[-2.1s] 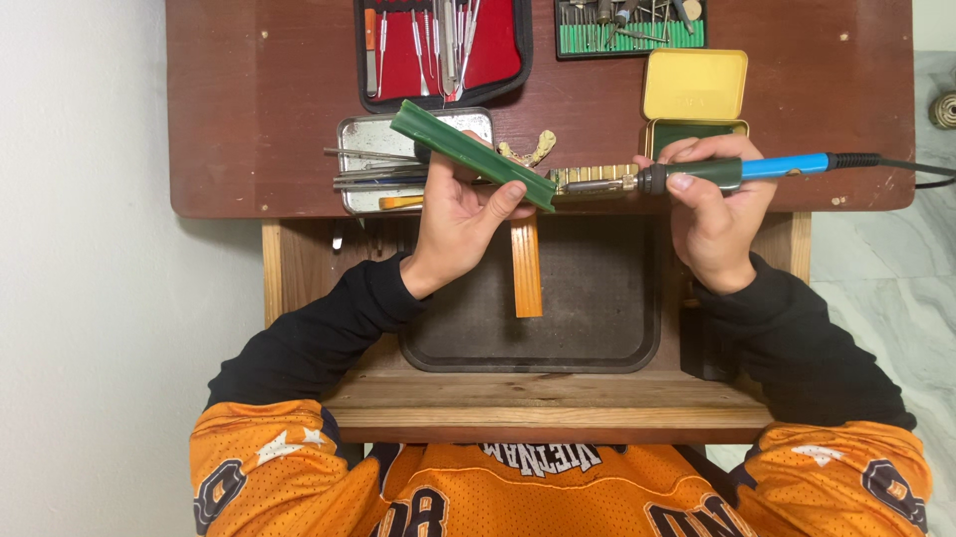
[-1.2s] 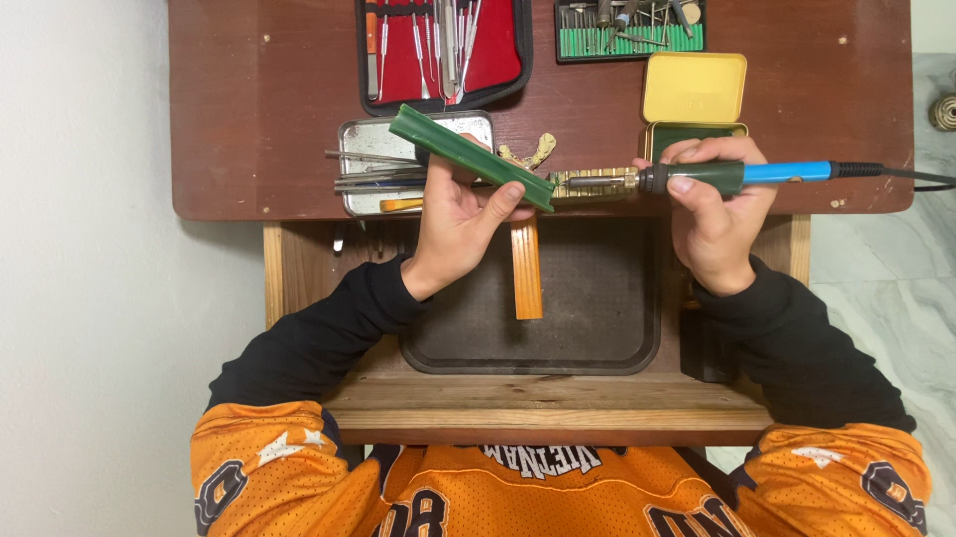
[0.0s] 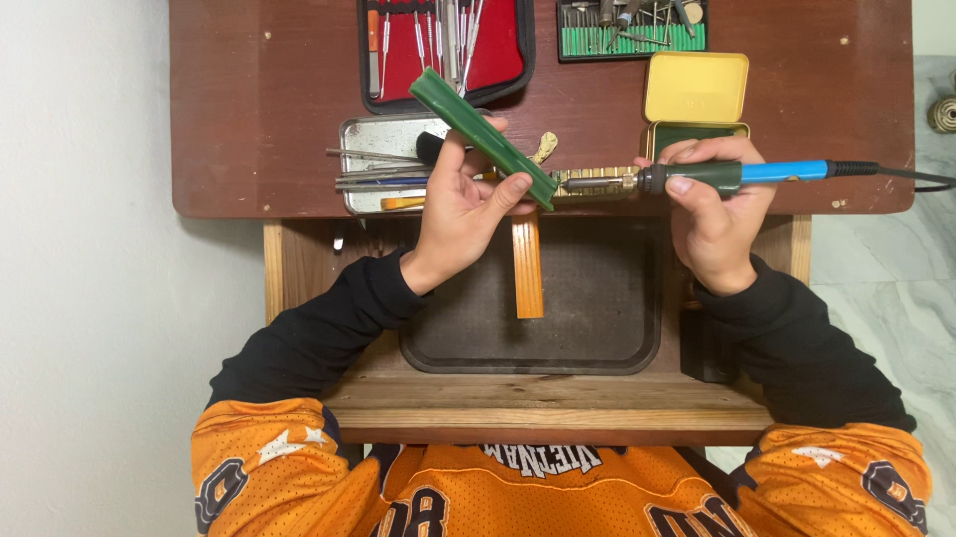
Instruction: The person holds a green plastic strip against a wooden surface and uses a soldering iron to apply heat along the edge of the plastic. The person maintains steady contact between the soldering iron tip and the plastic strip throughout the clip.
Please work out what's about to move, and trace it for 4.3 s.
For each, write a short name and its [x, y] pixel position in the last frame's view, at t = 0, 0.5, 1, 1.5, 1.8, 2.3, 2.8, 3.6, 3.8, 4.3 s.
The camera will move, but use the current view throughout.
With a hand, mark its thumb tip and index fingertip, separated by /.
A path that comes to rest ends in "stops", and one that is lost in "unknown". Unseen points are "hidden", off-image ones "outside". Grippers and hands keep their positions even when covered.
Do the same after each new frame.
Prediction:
left hand: [524, 179]/[500, 121] [532, 174]/[504, 100] [527, 173]/[500, 102] [525, 170]/[502, 107] [522, 165]/[501, 103] [529, 176]/[499, 97] [527, 176]/[499, 104] [529, 175]/[501, 104] [530, 175]/[502, 106] [545, 183]/[514, 103]

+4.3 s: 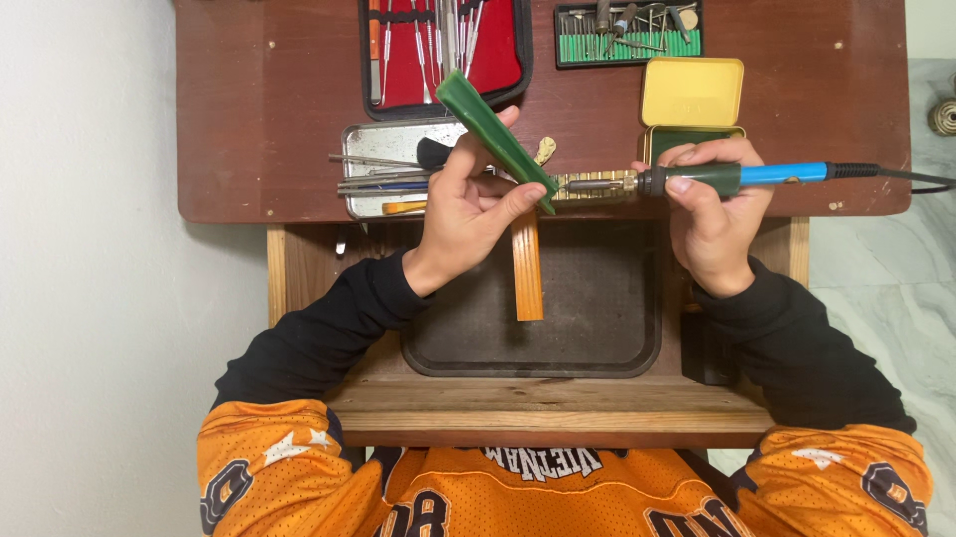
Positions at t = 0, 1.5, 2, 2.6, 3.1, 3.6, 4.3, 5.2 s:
left hand: [543, 188]/[512, 110] [518, 170]/[498, 130] [507, 160]/[498, 114] [507, 166]/[494, 113] [505, 166]/[491, 110] [504, 165]/[483, 109] [513, 169]/[484, 103] [515, 171]/[483, 100]
right hand: [668, 171]/[689, 159] [679, 175]/[698, 161] [686, 163]/[697, 151] stops

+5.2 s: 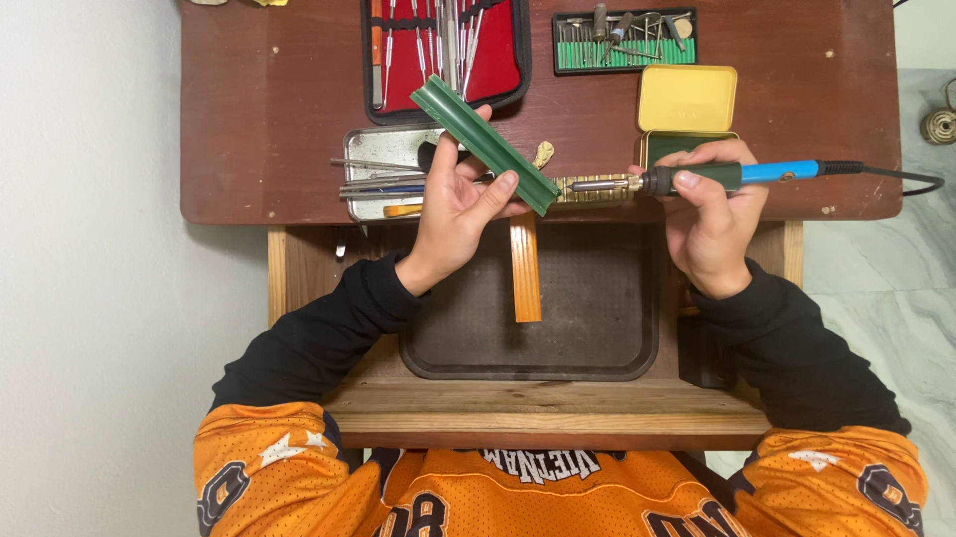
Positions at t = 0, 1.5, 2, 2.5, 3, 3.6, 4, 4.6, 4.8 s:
left hand: [514, 175]/[482, 105] [516, 172]/[479, 102] [524, 177]/[481, 102] [533, 185]/[489, 107] [517, 175]/[467, 98] [507, 171]/[460, 102] stops
right hand: [681, 169]/[694, 159] [673, 167]/[690, 159] [671, 168]/[688, 159] [674, 166]/[691, 160] [672, 169]/[689, 161] [665, 173]/[686, 162] stops

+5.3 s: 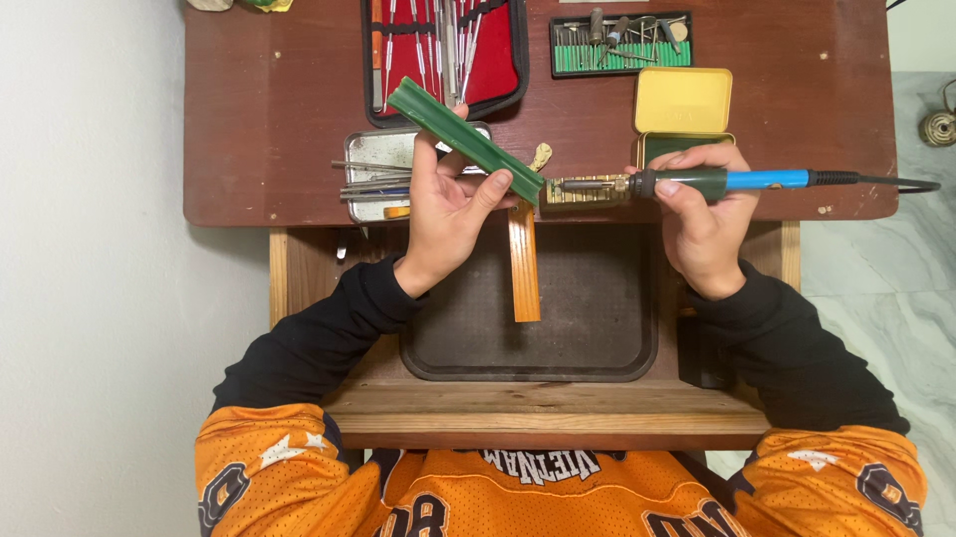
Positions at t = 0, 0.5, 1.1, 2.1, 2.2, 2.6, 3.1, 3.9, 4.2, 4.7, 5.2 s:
left hand: [506, 173]/[460, 106] [505, 174]/[459, 105] [505, 174]/[459, 106] [504, 173]/[458, 105] [503, 173]/[458, 105] [503, 173]/[455, 103] [505, 176]/[459, 105] [500, 182]/[481, 133] [502, 182]/[483, 135] [506, 181]/[486, 131] [508, 182]/[488, 125]

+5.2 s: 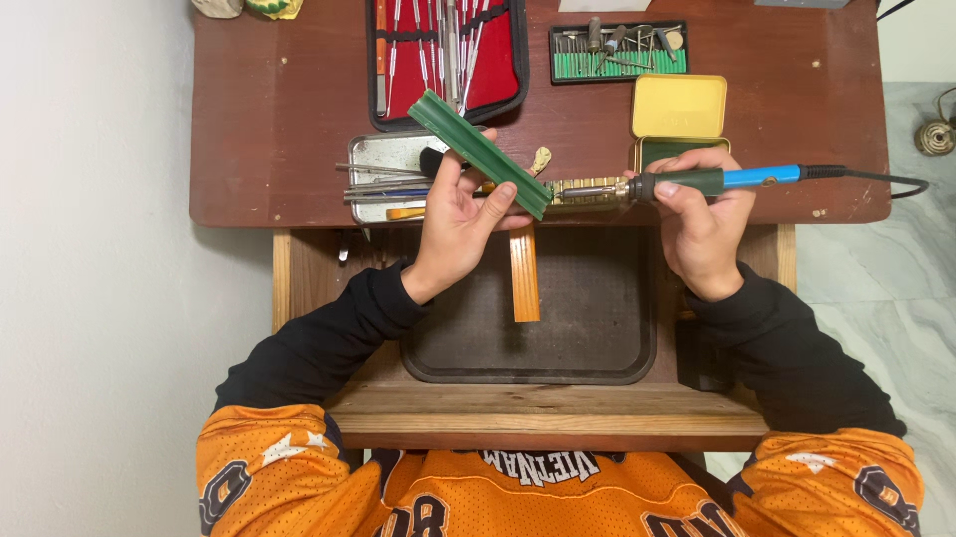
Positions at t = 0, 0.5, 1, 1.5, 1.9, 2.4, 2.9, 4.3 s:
green plastic strip: [480, 154] [485, 149] [488, 148] [495, 152] [504, 155] [500, 153] [487, 154] [475, 155]
left hand: [509, 185]/[490, 129] [516, 187]/[490, 120] [521, 187]/[493, 117] [531, 195]/[503, 118] [543, 205]/[516, 125] [540, 204]/[510, 124] [527, 196]/[495, 124] [517, 193]/[481, 117]

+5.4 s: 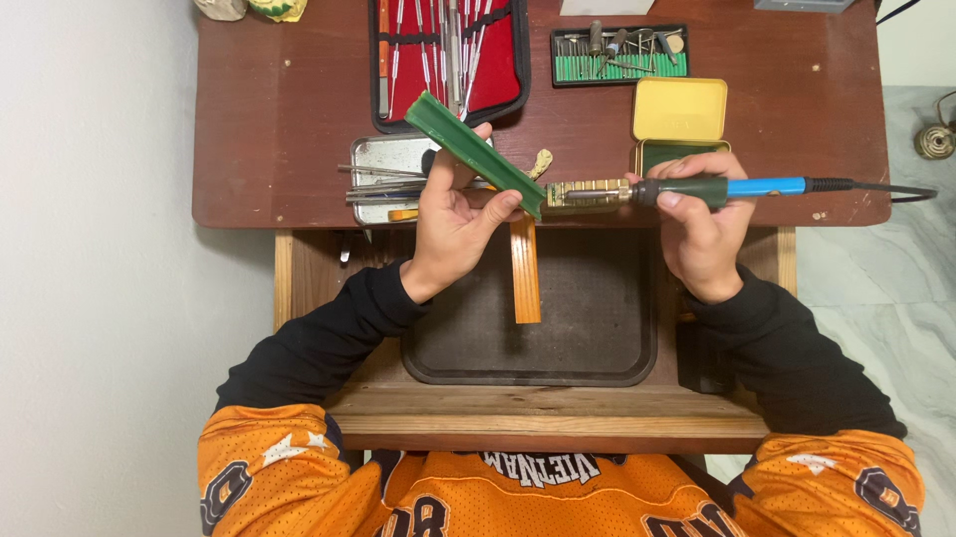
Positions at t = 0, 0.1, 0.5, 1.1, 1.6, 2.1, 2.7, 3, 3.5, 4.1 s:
left hand: [516, 192]/[481, 120] [512, 187]/[482, 120] [507, 181]/[486, 125] [500, 173]/[484, 131] [500, 175]/[484, 132] [501, 176]/[483, 131] [501, 175]/[483, 130] [499, 173]/[478, 128] stops

